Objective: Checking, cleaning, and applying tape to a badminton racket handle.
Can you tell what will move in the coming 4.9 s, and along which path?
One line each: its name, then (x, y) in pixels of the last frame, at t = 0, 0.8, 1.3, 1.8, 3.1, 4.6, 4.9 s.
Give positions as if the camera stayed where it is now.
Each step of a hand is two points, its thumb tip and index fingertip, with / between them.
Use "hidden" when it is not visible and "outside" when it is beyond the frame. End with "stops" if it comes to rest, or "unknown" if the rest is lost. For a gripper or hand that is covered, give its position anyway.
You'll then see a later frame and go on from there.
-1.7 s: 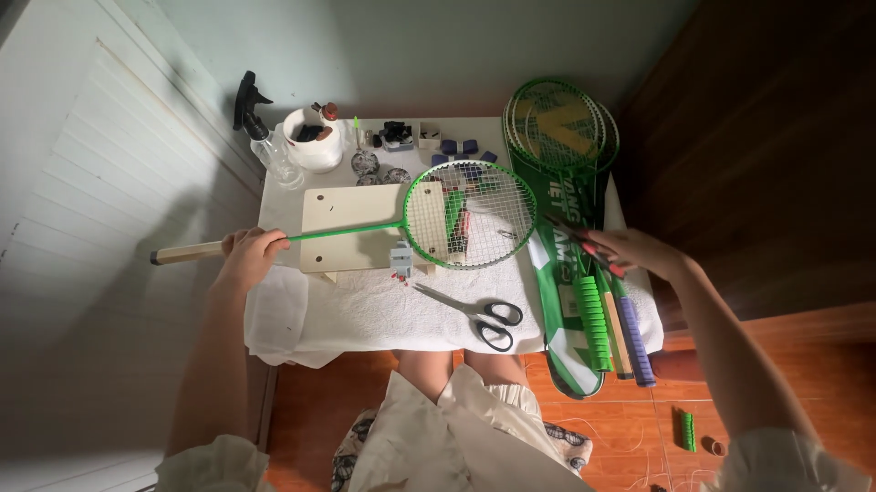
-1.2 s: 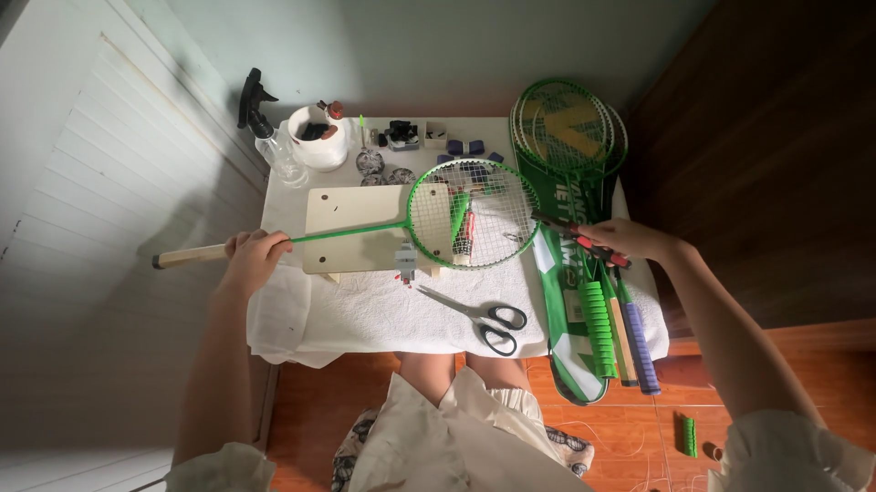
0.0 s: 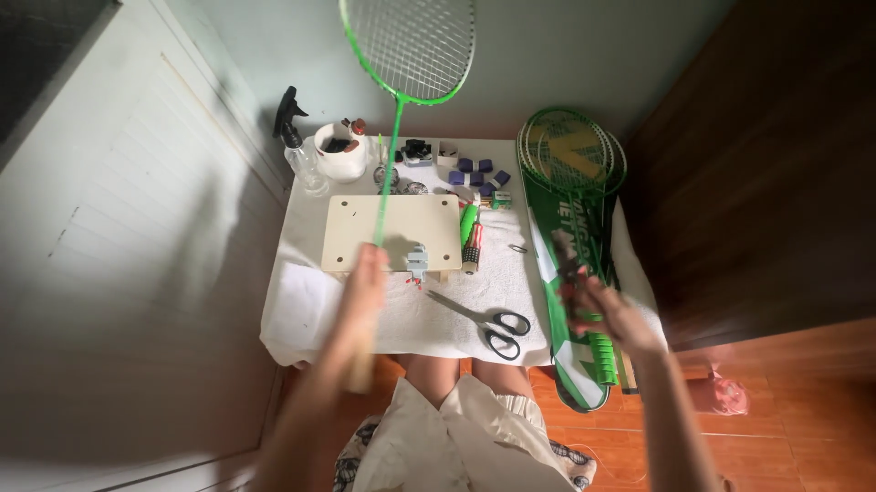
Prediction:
green and white badminton racket with bare wooden handle: (401, 101) (451, 177) (458, 196) (461, 207) (415, 225) (416, 231) (416, 197)
red and black pliers: (572, 280) (536, 358) (535, 368) (530, 367) (589, 268) (569, 262) (588, 257)
left hand: (380, 253)/(381, 260) (454, 308)/(453, 301) (461, 318)/(463, 313) (465, 326)/(466, 319) (305, 243)/(296, 254) (307, 240)/(289, 258) (298, 223)/(287, 236)
right hand: (595, 279)/(571, 277) (561, 357)/(532, 352) (555, 367)/(531, 362) (551, 368)/(529, 360) (601, 263)/(591, 267) (571, 252)/(572, 276) (602, 251)/(591, 265)

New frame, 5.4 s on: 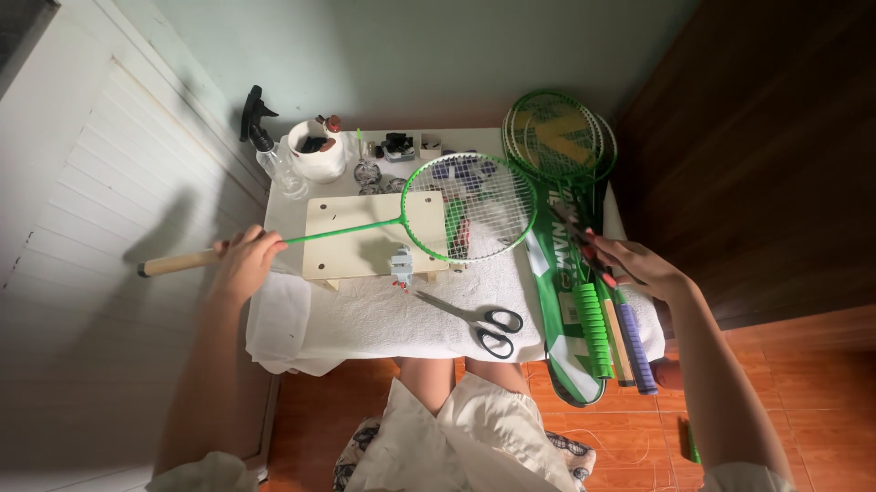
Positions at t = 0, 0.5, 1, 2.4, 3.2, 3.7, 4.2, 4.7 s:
green and white badminton racket with bare wooden handle: (401, 220) (401, 230) (412, 229) (398, 165) (441, 171) (443, 174) (439, 180) (433, 199)
red and black pliers: (586, 246) (573, 246) (579, 246) (574, 288) (522, 288) stops
left hand: (282, 247)/(278, 249) (284, 257)/(283, 258) (297, 252)/(296, 253) (311, 259)/(309, 259) (440, 301)/(450, 315) (446, 307)/(458, 323) (445, 300)/(455, 313) (448, 307)/(454, 314)
right hand: (600, 235)/(597, 256) (577, 238)/(577, 260) (579, 234)/(587, 261) (570, 265)/(564, 294) (511, 302)/(523, 288) (454, 376)/(457, 355) (433, 396)/(436, 400) (435, 398)/(440, 407)

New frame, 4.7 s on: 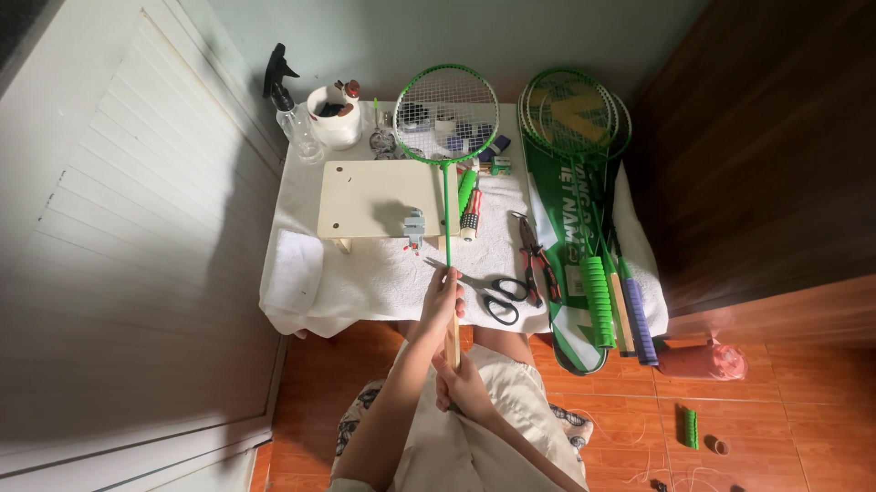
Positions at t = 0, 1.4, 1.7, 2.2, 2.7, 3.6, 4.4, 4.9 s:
folded white cloth: (294, 272) (375, 217) (404, 214) (406, 220) (352, 217) (599, 304) (542, 258) (484, 230)
clear spray bottle with black trigger: (290, 111) (290, 111) (290, 111) (290, 111) (290, 111) (290, 111) (288, 229) (426, 352)
left hand: (454, 270)/(459, 278) (378, 235)/(363, 220) (413, 237)/(396, 220) (424, 245)/(404, 228) (382, 247)/(351, 223) (288, 91)/(237, 68) (299, 231)/(295, 197) (448, 311)/(450, 300)
right hand: (436, 355)/(440, 365) (474, 288)/(474, 270) (437, 268)/(442, 251) (441, 265)/(449, 246) (433, 328)/(430, 351) (619, 321)/(608, 309) (559, 265)/(543, 255) (510, 236)/(500, 231)

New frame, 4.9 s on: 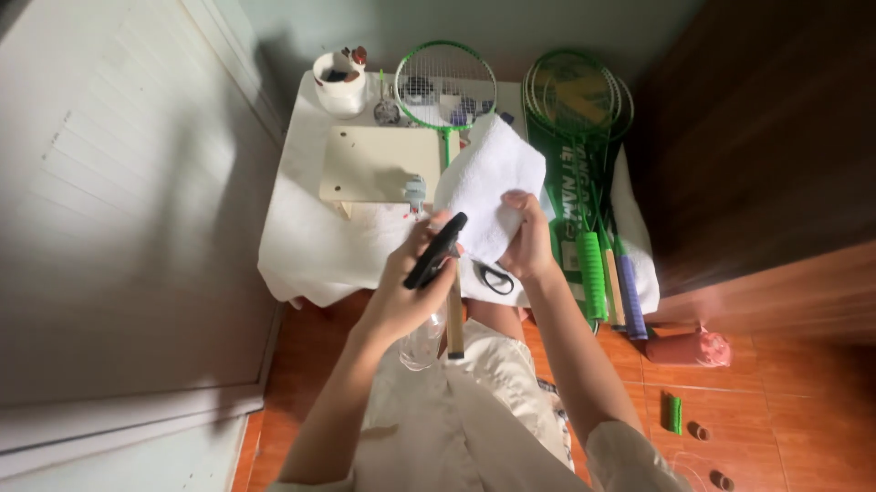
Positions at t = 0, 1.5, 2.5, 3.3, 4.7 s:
green and white badminton racket with bare wooden handle: (448, 131) (448, 131) (448, 131) (448, 131) (537, 151)
folded white cloth: (489, 187) (497, 200) (497, 205) (560, 224) (522, 157)
clear spray bottle with black trigger: (428, 294) (455, 287) (446, 285) (256, 200) (275, 190)
left hand: (451, 256)/(453, 246) (471, 272)/(464, 272) (459, 274)/(451, 276) (249, 157)/(231, 153) (435, 373)/(435, 358)
right hand: (514, 196)/(504, 192) (528, 205)/(501, 200) (528, 209)/(499, 197) (600, 238)/(572, 209) (506, 190)/(524, 149)

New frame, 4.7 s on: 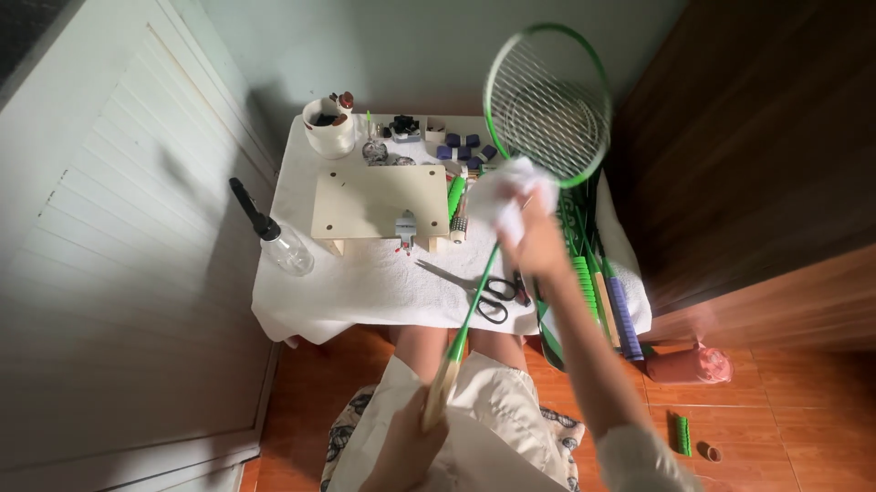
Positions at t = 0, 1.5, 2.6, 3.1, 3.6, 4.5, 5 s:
green and white badminton racket with bare wooden handle: (524, 189) (509, 187) (516, 188) (442, 122) (525, 180) (489, 194) (424, 224)
folded white cloth: (511, 195) (482, 222) (472, 211) (410, 298) (531, 163) (458, 247) (577, 202)
left hand: (440, 414)/(439, 398) (430, 409)/(428, 398) (418, 398)/(415, 389) (441, 366)/(445, 351) (423, 363)/(416, 353) (437, 368)/(429, 377) (393, 327)/(395, 345)
right hand: (498, 227)/(512, 187) (508, 198)/(488, 194) (519, 207)/(476, 201) (428, 284)/(415, 283) (494, 197)/(506, 157) (485, 209)/(462, 207) (609, 215)/(579, 184)

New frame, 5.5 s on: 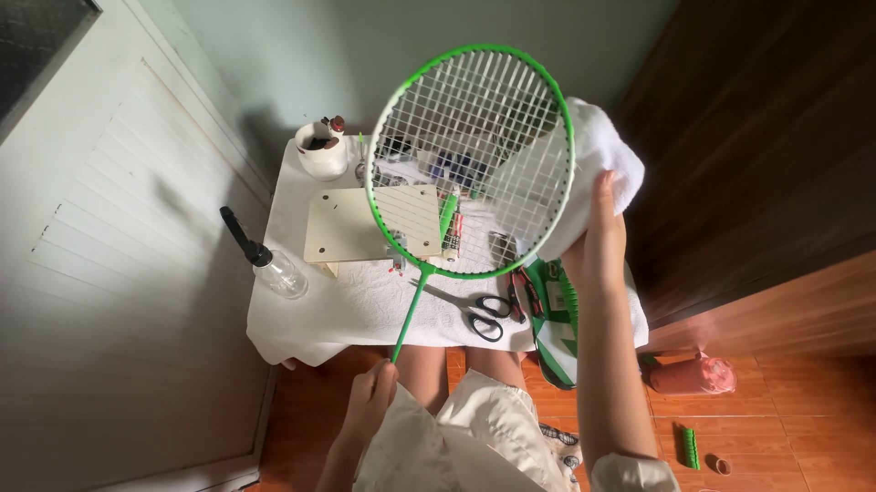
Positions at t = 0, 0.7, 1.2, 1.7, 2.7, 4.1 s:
green and white badminton racket with bare wooden handle: (426, 272) (425, 282) (403, 281) (404, 288) (384, 282) (370, 279)
folded white cloth: (575, 178) (548, 189) (565, 227) (558, 229) (454, 276) (428, 301)
black-handled scissors: (468, 307) (468, 307) (468, 307) (468, 307) (468, 307) (549, 239)
left hand: (388, 363)/(390, 389) (388, 373)/(387, 400) (374, 371)/(380, 393) (374, 378)/(382, 398) (366, 373)/(370, 401) (357, 376)/(364, 401)
right hand: (613, 177)/(584, 163) (589, 181)/(558, 177) (574, 190)/(568, 178) (557, 183)/(555, 179) (476, 247)/(470, 229) (542, 271)/(550, 268)

